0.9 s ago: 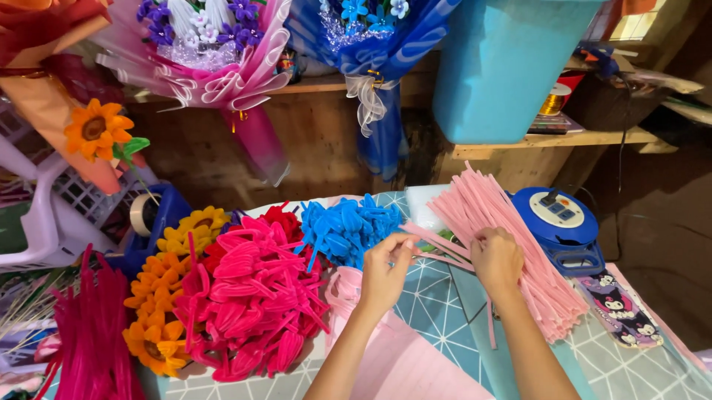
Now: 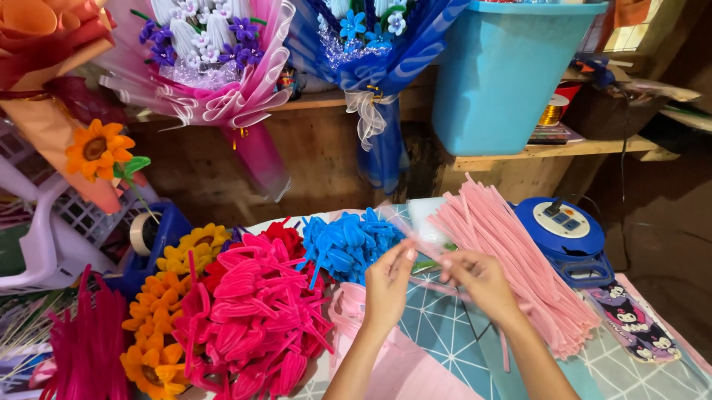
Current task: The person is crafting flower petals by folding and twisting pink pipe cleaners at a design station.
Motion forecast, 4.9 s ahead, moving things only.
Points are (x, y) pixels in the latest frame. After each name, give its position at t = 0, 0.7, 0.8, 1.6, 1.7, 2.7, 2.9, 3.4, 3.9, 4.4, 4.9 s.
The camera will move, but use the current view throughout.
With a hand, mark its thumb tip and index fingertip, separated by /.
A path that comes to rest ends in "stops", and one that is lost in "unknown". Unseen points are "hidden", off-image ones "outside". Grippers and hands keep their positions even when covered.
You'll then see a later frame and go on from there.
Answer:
light pink pipe cleaner: (434, 252) (404, 237) (415, 238) (430, 286) (431, 288) (423, 285) (389, 260) (381, 257) (378, 262) (406, 288) (404, 293)
left hand: (409, 251)/(412, 239) (336, 229)/(342, 213) (349, 233)/(354, 217) (427, 265)/(437, 266) (429, 266)/(439, 268) (422, 269)/(428, 266) (381, 248)/(387, 239) (367, 245)/(373, 235) (369, 244)/(374, 237) (408, 264)/(415, 262) (398, 257)/(407, 254)
right hand: (446, 264)/(439, 260) (475, 247)/(476, 249) (488, 241)/(490, 247) (431, 272)/(438, 260) (432, 274)/(441, 262) (428, 267)/(425, 261) (403, 297)/(415, 266) (405, 290)/(410, 278) (403, 303)/(403, 282) (408, 303)/(397, 293) (404, 310)/(394, 297)

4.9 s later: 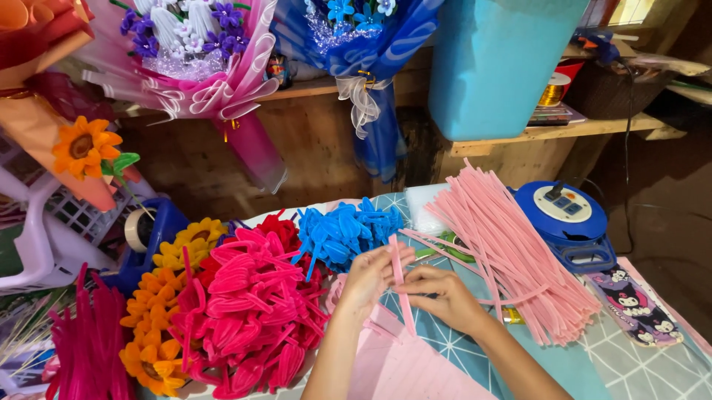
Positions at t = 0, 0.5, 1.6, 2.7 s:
light pink pipe cleaner: (402, 283) (407, 267) (396, 263) (407, 271)
left hand: (395, 247)/(406, 244) (399, 245)/(414, 240) (386, 239)/(387, 220) (394, 243)/(397, 226)
right hand: (402, 301)/(392, 288) (404, 289)/(401, 292) (416, 271)/(398, 273) (408, 287)/(410, 296)

